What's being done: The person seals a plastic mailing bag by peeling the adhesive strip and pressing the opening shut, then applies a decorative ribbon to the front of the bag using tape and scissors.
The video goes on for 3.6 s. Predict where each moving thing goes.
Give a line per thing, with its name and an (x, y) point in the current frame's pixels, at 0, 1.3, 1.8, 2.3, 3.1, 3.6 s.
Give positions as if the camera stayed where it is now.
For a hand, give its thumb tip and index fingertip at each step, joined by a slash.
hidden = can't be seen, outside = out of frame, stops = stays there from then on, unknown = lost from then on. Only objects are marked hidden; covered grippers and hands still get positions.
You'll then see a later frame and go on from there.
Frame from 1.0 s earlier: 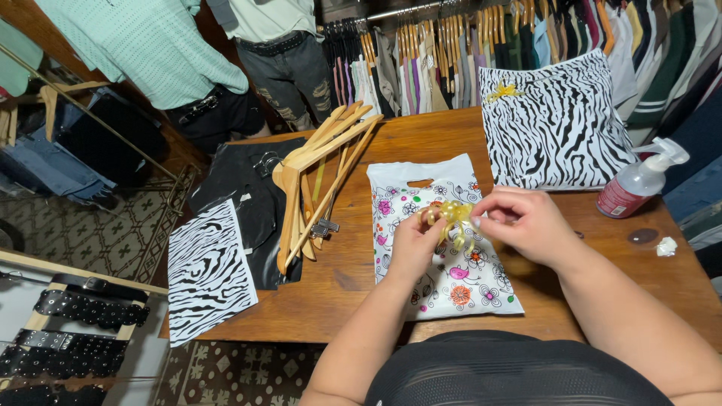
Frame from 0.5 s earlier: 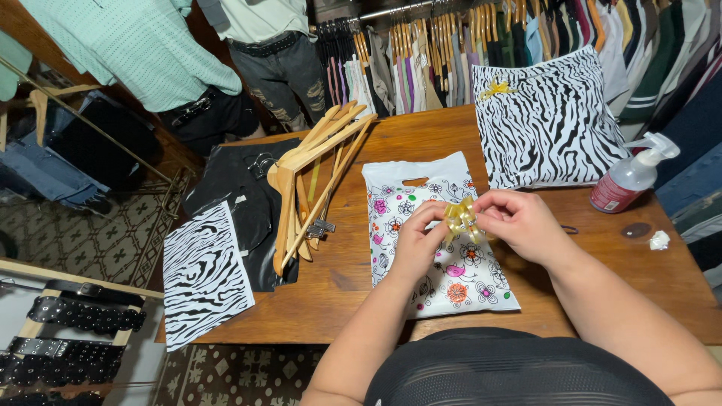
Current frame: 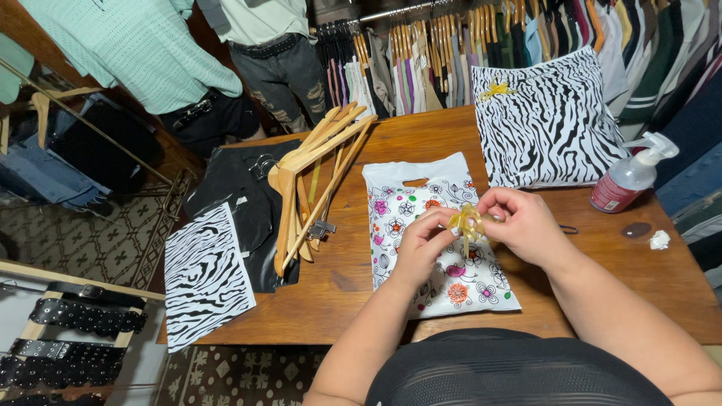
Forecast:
gold ribbon bow: (466, 221) (400, 196) (393, 191) stops
left hand: (459, 228)/(460, 236) (401, 195)/(389, 203) (378, 188)/(372, 188) (382, 198)/(388, 181) (435, 245)/(452, 195) (426, 253)/(452, 217)
right hand: (478, 225)/(477, 215) (506, 226)/(503, 210) (509, 227)/(507, 212) (501, 231)/(499, 218) (474, 218)/(472, 212) (505, 226)/(506, 224)

